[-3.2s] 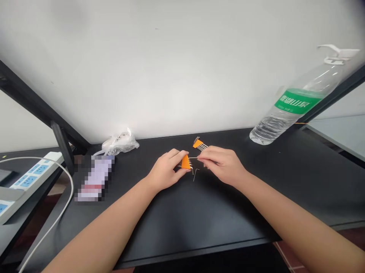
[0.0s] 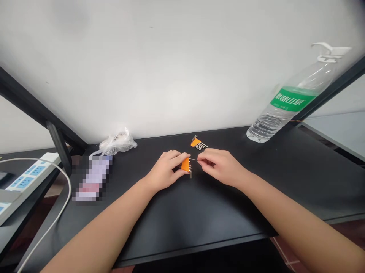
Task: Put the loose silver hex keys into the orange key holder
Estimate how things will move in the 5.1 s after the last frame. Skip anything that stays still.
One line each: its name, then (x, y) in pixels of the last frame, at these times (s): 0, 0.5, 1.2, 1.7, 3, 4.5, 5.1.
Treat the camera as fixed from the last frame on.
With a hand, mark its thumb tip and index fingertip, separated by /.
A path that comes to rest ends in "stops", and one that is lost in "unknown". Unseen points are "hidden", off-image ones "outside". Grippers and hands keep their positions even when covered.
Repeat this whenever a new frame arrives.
orange hex key holder: (185, 165) (189, 171) (169, 154) (166, 151) (162, 150) stops
orange hex key holder: (196, 143) (196, 143) (195, 145) (194, 149) (185, 168) stops
left hand: (187, 171)/(191, 157) (191, 177)/(196, 164) (172, 159)/(171, 148) (168, 154)/(170, 146) (190, 175)/(184, 172) stops
right hand: (203, 163)/(201, 166) (195, 168)/(197, 163) (198, 166)/(196, 157) (200, 160)/(193, 151) (192, 166)/(195, 170) (199, 163)/(201, 167) (208, 158)/(208, 161)

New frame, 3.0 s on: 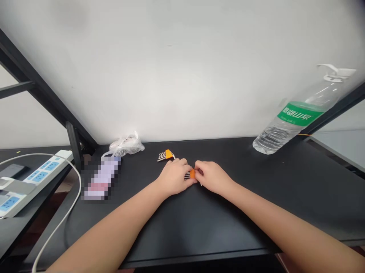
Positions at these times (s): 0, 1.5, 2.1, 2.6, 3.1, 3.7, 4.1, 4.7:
right hand: (198, 172)/(201, 176) (205, 170)/(207, 174) (214, 165)/(215, 168) (220, 171)/(224, 175) (218, 169)/(217, 168) (224, 179)/(224, 182) (226, 173)/(228, 174) (218, 166)/(222, 168)

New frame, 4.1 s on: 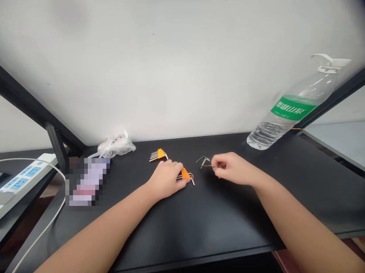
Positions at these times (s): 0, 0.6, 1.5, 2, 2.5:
right hand: (219, 172)/(220, 173) (211, 165)/(215, 167) (211, 163)/(206, 160) (197, 174)/(199, 173) (196, 177)/(196, 178)

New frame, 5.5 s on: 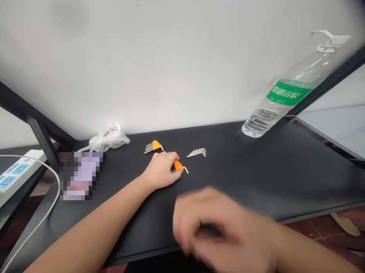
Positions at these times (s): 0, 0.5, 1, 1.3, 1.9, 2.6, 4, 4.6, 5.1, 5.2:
orange hex key holder: (178, 165) (178, 166) (176, 166) (176, 165) (171, 153) (171, 154) (174, 156) (177, 155) (180, 161) (181, 161)
large silver hex key: (185, 168) (185, 168) (189, 159) (189, 158) (192, 155) (195, 165) (184, 159) (183, 160) (186, 165) (186, 165)
silver hex key: hidden hidden hidden hidden hidden hidden hidden (195, 157) (188, 162) (186, 162)
left hand: (180, 170)/(179, 164) (180, 170)/(178, 166) (178, 169)/(179, 163) (176, 169)/(180, 159) (174, 158)/(174, 147) (177, 157)/(176, 154) (180, 160)/(179, 157) (179, 160)/(179, 157) (181, 164)/(182, 163) (181, 164)/(183, 164)

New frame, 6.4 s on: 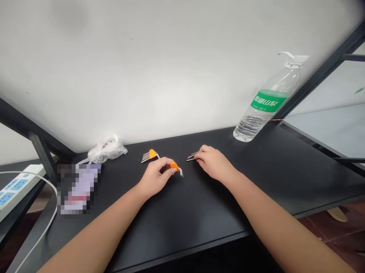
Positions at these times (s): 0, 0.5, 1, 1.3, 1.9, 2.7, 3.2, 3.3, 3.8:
orange hex key holder: (174, 166) (173, 166) (178, 172) (174, 166) (165, 158) (168, 160) (173, 167) stops
large silver hex key: (181, 171) (181, 170) (179, 167) (177, 166) (175, 162) (176, 166) (179, 173) (179, 174) hidden
silver hex key: (192, 159) (183, 167) (183, 171) (180, 166) hidden hidden hidden hidden hidden
silver hex key: hidden hidden hidden hidden (192, 156) (185, 164) (180, 167) (181, 168) (179, 165)
left hand: (176, 169)/(176, 169) (176, 169)/(176, 169) (178, 174)/(180, 175) (174, 169)/(176, 169) (169, 160)/(167, 160) (172, 164)/(169, 163) (177, 170)/(175, 169) (177, 171)/(176, 170) (175, 169)/(174, 169)
right hand: (200, 159)/(196, 162) (192, 171)/(192, 174) (184, 172)/(185, 174) (181, 169)/(182, 168) (201, 159)/(195, 157) (191, 173)/(193, 172) (189, 173)/(188, 175) (188, 171)/(187, 175) (181, 170)/(180, 167)

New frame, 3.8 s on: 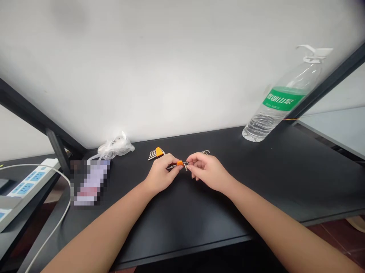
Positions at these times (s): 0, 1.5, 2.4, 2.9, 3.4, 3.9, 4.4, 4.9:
left hand: (181, 167)/(181, 167) (178, 166)/(180, 167) (180, 167)/(180, 157) (180, 167)/(183, 157) (184, 172)/(187, 162) (180, 162)/(179, 151) (181, 168)/(182, 153) (178, 170)/(181, 156)
right hand: (188, 168)/(187, 165) (195, 168)/(194, 170) (192, 163)/(194, 167) (193, 161)/(195, 165) (192, 164)/(197, 166) (186, 159)/(182, 159) (185, 160)/(180, 156) (186, 171)/(179, 156)

